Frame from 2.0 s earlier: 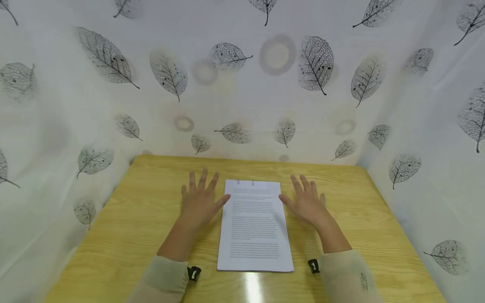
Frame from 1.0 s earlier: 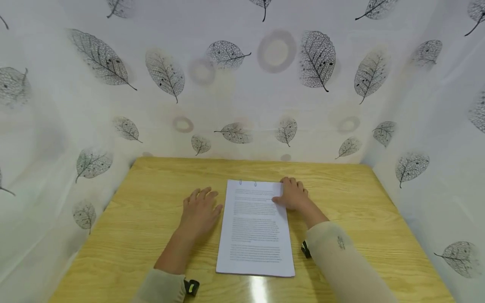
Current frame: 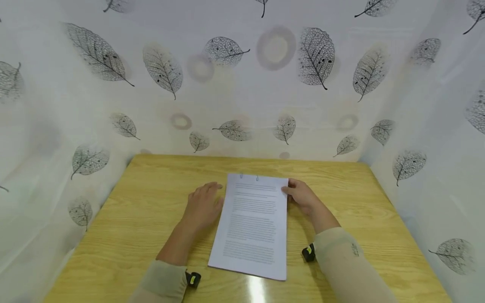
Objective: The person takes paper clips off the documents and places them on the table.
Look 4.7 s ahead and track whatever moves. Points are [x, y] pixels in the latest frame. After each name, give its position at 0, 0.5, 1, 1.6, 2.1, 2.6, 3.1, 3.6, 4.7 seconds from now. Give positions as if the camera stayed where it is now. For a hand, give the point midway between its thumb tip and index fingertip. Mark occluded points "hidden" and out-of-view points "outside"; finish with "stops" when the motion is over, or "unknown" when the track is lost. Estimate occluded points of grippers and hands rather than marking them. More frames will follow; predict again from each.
stack of printed documents: [253, 223] [251, 228] [250, 231] [252, 232] [257, 236] stops
metal paper clip: [241, 176] [237, 179] [235, 183] [237, 184] [237, 186] [236, 186] [236, 187] [231, 186] [219, 182]
metal paper clip: [257, 178] [253, 182] [253, 185] stops
left hand: [221, 193] [227, 183] [234, 179] [236, 183] [237, 186] [236, 186] [236, 188] [230, 188] [219, 183]

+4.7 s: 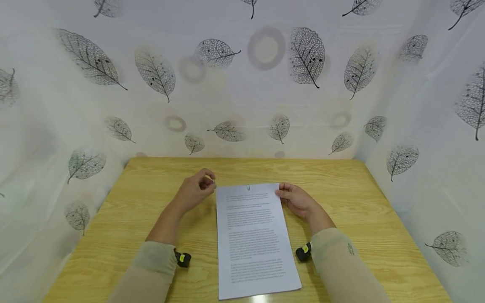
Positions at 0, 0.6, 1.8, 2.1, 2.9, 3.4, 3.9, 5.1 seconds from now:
metal paper clip: [214, 183] [201, 181] [195, 184] stops
left hand: [214, 183] [200, 181] [195, 185] [195, 185] [188, 178] [193, 173] [220, 179] [244, 190]

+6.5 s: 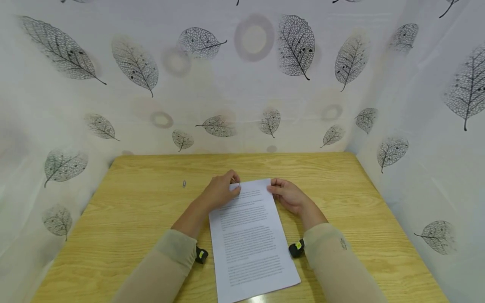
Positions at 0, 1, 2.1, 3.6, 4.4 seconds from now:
metal paper clip: [239, 184] [233, 184] [216, 181] [200, 183] [199, 183]
left hand: [239, 186] [232, 185] [216, 181] [199, 184] [198, 182]

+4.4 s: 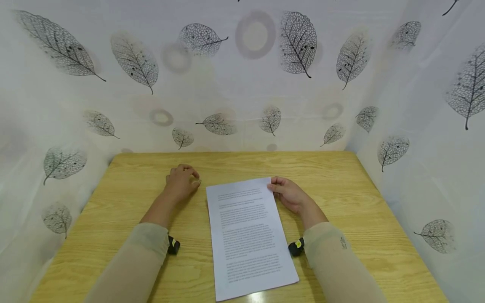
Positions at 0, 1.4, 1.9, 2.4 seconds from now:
stack of printed documents: [247, 234] [247, 227] [252, 214] [251, 216]
left hand: [198, 180] [185, 186] [194, 190] [197, 192]
right hand: [268, 187] [266, 180] [270, 170] [273, 177]

